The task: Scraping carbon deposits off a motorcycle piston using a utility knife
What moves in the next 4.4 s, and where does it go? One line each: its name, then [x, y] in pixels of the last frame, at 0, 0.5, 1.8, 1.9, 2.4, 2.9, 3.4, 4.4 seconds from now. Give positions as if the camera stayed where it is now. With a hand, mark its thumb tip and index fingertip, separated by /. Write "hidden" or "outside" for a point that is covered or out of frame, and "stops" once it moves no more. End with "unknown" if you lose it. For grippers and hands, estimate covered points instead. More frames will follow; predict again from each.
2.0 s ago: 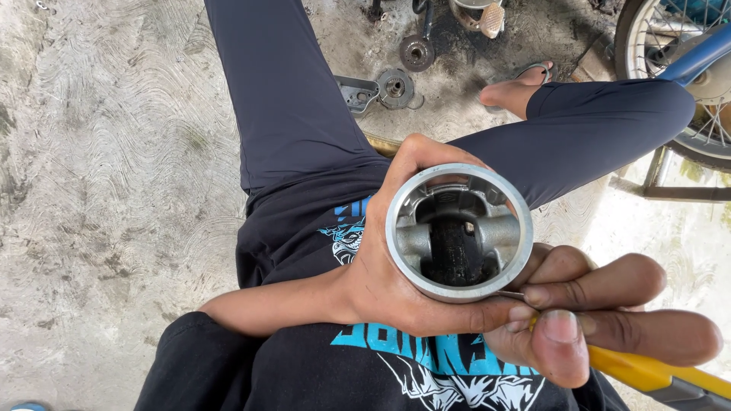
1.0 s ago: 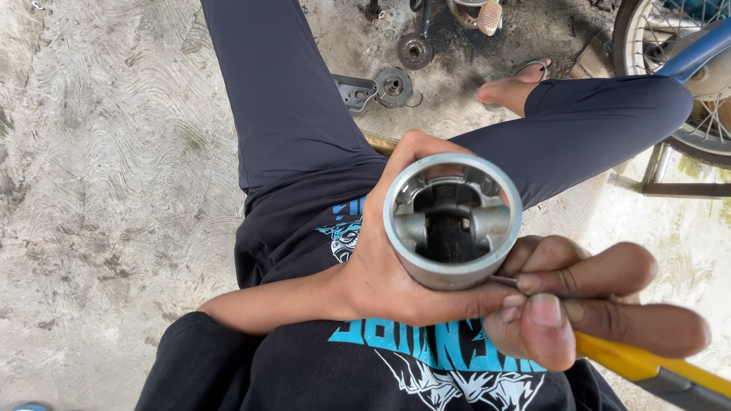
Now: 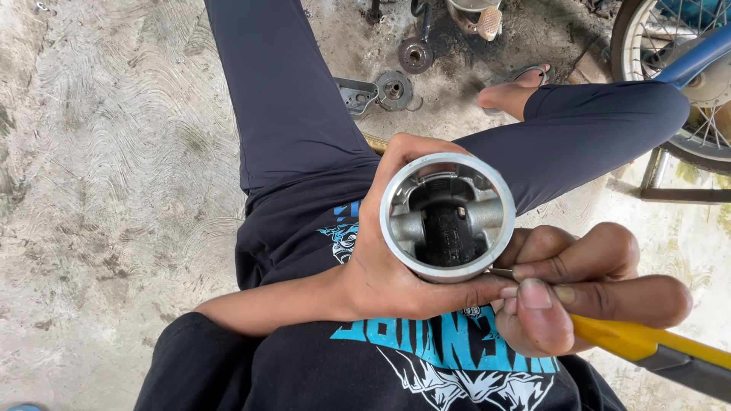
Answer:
silver metal piston: [447, 217] [430, 215] [463, 222] [460, 219] [473, 231] [457, 233] [450, 221] [453, 205]
yellow and grey utility knife: [640, 346] [594, 358] [636, 352] [636, 343] [644, 329] [633, 316] [630, 317] [636, 305]
left hand: [501, 289]/[460, 161] [492, 291]/[449, 165] [508, 305]/[487, 170] [509, 299]/[479, 163] [506, 276]/[474, 162] [497, 258]/[456, 164] [507, 275]/[450, 153] [510, 268]/[457, 143]
right hand: [538, 287]/[593, 299] [618, 387]/[549, 308] [557, 303]/[605, 304] [561, 298]/[596, 297] [582, 288]/[599, 284] [582, 271]/[603, 277] [576, 278]/[647, 244] [578, 259]/[590, 262]

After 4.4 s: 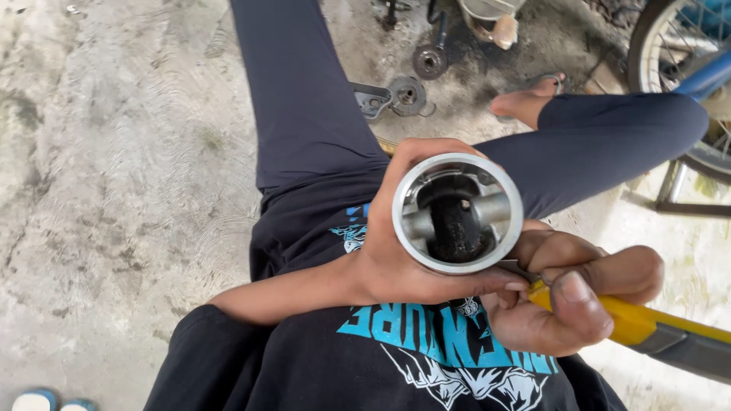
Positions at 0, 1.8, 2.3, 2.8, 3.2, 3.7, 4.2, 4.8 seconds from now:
silver metal piston: [457, 213] [255, 204] [262, 166] [472, 82] [434, 122] [463, 167] [480, 183] [507, 203]
yellow and grey utility knife: [635, 328] hidden hidden [607, 126] [692, 212] [728, 313] [687, 359] outside
left hand: [510, 281]/[465, 153] [316, 183]/[125, 186] [288, 127]/[102, 132] [549, 151]/[457, 11] [535, 184]/[448, 44] [546, 261]/[494, 88] [568, 265]/[530, 109] [533, 359]/[579, 122]

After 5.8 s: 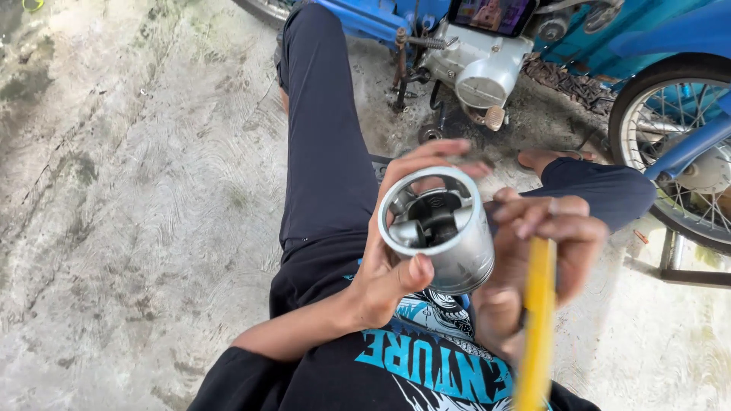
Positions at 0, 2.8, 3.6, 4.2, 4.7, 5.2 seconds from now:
silver metal piston: [436, 228] [466, 270] [447, 243] [472, 267] [468, 265] [478, 266]
yellow and grey utility knife: [538, 322] [485, 337] [562, 337] [621, 372] [573, 374] [577, 379]
left hand: [433, 259]/[455, 163] [394, 262]/[391, 211] [437, 227]/[481, 218] [466, 239]/[487, 204] [465, 244]/[480, 206] [486, 276]/[487, 209]
right hand: [503, 277]/[550, 223] [455, 297]/[490, 285] [547, 312]/[559, 237] [623, 392]/[610, 344] [518, 362]/[577, 328] [522, 353]/[559, 337]

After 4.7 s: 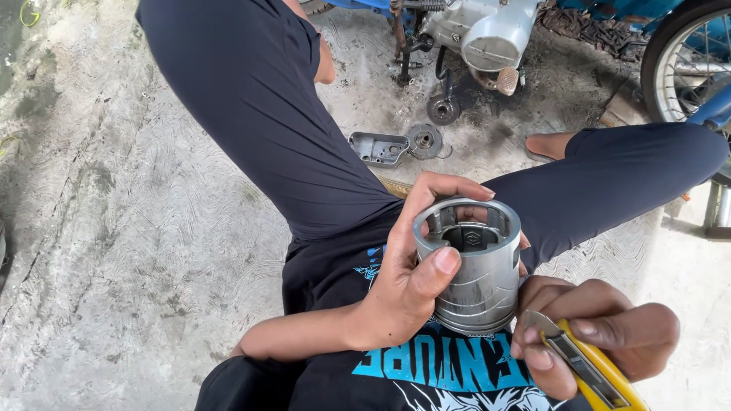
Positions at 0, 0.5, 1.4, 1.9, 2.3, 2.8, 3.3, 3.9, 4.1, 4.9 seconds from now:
silver metal piston: [468, 265] [479, 267] [476, 269] [477, 270] [480, 273] [459, 257] [459, 267] [453, 257] stops
yellow and grey utility knife: [596, 374] [601, 378] [588, 397] [576, 396] [582, 398] [596, 361] [614, 355] [599, 367] [595, 372] [600, 335]
left hand: [459, 246]/[482, 193] [484, 284]/[490, 197] [506, 362]/[486, 227] [502, 350]/[485, 227] [504, 349]/[489, 234] [487, 305]/[468, 225] [472, 262]/[467, 228] [472, 255]/[458, 217] stops
right hand: [535, 358]/[600, 325] [540, 348]/[581, 331] [521, 359]/[561, 348] [518, 395]/[552, 351] [510, 355]/[543, 347] [568, 341]/[596, 303] [564, 321]/[625, 301] [526, 343]/[566, 320] [500, 342]/[548, 323] [558, 308]/[591, 275]

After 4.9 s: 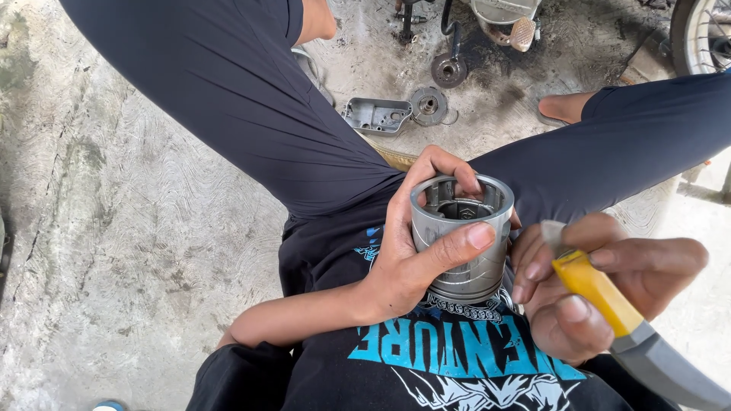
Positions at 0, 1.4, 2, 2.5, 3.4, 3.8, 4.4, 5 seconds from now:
silver metal piston: [461, 237] [474, 255] [478, 253] [475, 252] [466, 256] [467, 257] [461, 255] [473, 271]
yellow and grey utility knife: [624, 326] [586, 400] [576, 398] [589, 393] [574, 400] [583, 401] [569, 402] [567, 405]
left hand: [486, 238]/[468, 193] [511, 371]/[465, 187] [510, 363]/[454, 234] [510, 363]/[457, 227] [509, 362]/[442, 233] [509, 364]/[447, 232] [502, 366]/[442, 232] [515, 393]/[454, 250]
right hand: [577, 295]/[619, 258] [518, 365]/[544, 357] [525, 360]/[547, 358] [529, 339]/[535, 349] [512, 395]/[560, 353] [520, 373]/[555, 358] [508, 390]/[538, 358] [526, 396]/[558, 377]

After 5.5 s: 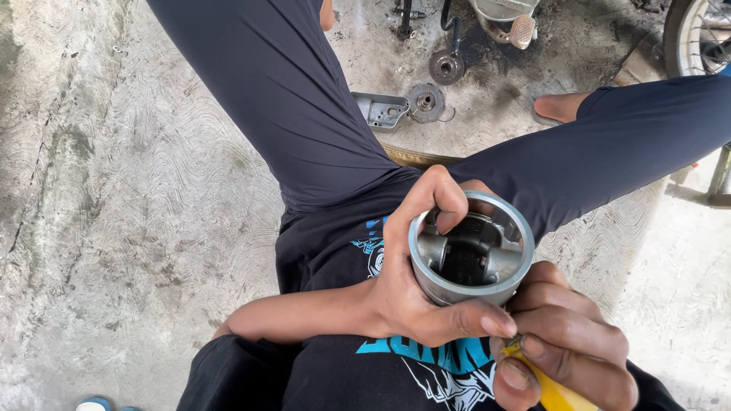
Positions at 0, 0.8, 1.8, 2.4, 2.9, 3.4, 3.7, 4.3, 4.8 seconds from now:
silver metal piston: [471, 249] [457, 253] [450, 252] [453, 254] [455, 256] stops
yellow and grey utility knife: [561, 395] [565, 394] [555, 392] [558, 395] [587, 380] [573, 385] [565, 391] [560, 395] [554, 397]
left hand: [508, 328]/[450, 232] [500, 313]/[438, 231] [483, 298]/[432, 232] [485, 299]/[436, 233] [480, 281]/[439, 222] [486, 276]/[445, 222] [495, 279]/[444, 224] [503, 298]/[440, 232] [500, 305]/[438, 235]
right hand: [513, 374]/[544, 353] [528, 362]/[559, 350] [519, 359]/[549, 343] [517, 359]/[552, 346] [510, 340]/[603, 352] [507, 346]/[548, 336] [509, 351]/[561, 348] [514, 361]/[556, 359] [517, 354]/[551, 357]

